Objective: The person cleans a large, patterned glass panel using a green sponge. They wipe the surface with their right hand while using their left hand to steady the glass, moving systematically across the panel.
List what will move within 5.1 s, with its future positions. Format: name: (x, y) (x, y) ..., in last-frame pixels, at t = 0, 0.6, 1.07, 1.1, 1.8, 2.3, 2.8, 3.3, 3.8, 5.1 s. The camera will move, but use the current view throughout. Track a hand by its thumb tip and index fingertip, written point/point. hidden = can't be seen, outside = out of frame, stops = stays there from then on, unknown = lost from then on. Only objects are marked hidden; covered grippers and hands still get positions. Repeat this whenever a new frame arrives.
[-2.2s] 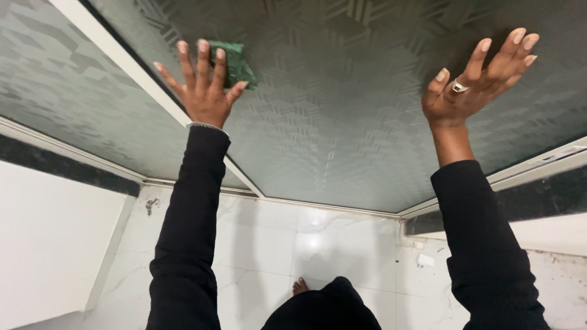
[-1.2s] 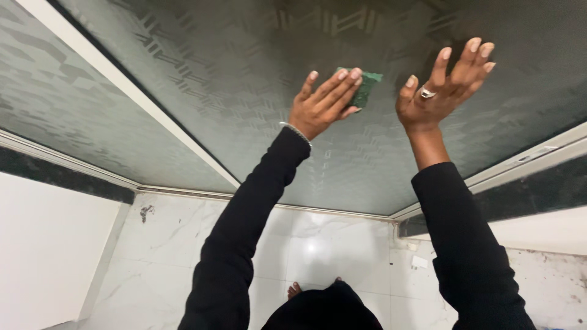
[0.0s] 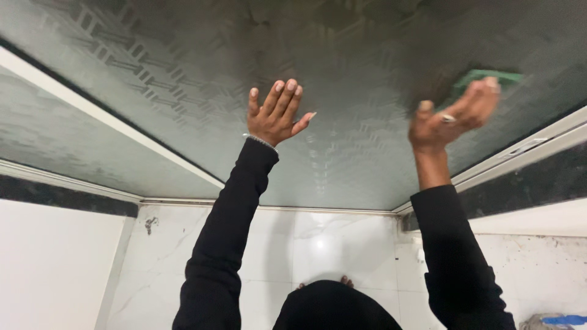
green scouring sponge: (480, 89) (479, 81) (536, 86) (535, 86) (524, 101) (545, 97) (532, 104) (539, 96) (509, 80) (518, 87)
right hand: (428, 102)/(475, 83) (435, 99)/(483, 76) (482, 96)/(542, 89) (481, 95)/(541, 90) (477, 106)/(532, 101) (511, 101)/(545, 99) (505, 110)/(547, 108) (513, 105)/(554, 104) (479, 91)/(524, 80) (486, 97)/(536, 92)

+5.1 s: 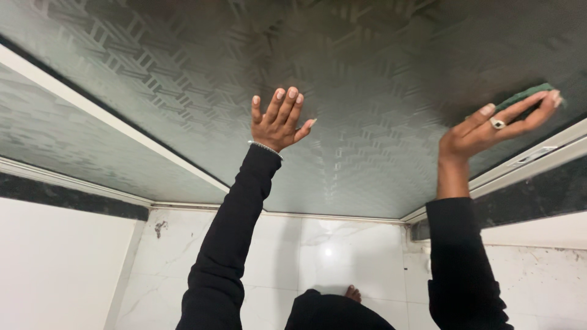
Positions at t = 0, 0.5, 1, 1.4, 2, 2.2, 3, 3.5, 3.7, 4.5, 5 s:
green scouring sponge: (525, 100) (508, 112) (491, 114) (509, 120) (369, 107) (410, 105) (403, 113) (390, 108) (446, 108) (331, 108) (319, 107)
right hand: (492, 110)/(544, 105) (483, 119)/(527, 108) (476, 121)/(511, 102) (497, 123)/(537, 108) (359, 114)/(345, 102) (399, 109)/(387, 94) (388, 126)/(378, 104) (380, 121)/(371, 103) (425, 119)/(432, 96) (327, 117)/(314, 103) (314, 113)/(304, 103)

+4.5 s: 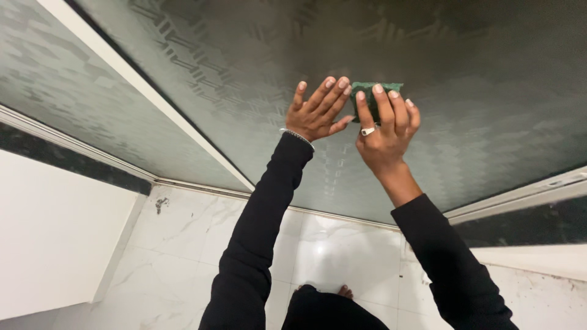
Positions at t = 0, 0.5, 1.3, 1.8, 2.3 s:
green scouring sponge: (377, 102) (363, 99) (360, 100) (321, 108) (203, 102)
left hand: (352, 114)/(349, 86) (350, 122)/(351, 92) (348, 110)/(364, 98) (311, 118)/(322, 107) (199, 114)/(205, 97)
right hand: (369, 111)/(360, 94) (358, 104)/(352, 92) (429, 91)/(449, 70) (431, 98)/(454, 76) (432, 99)/(455, 78)

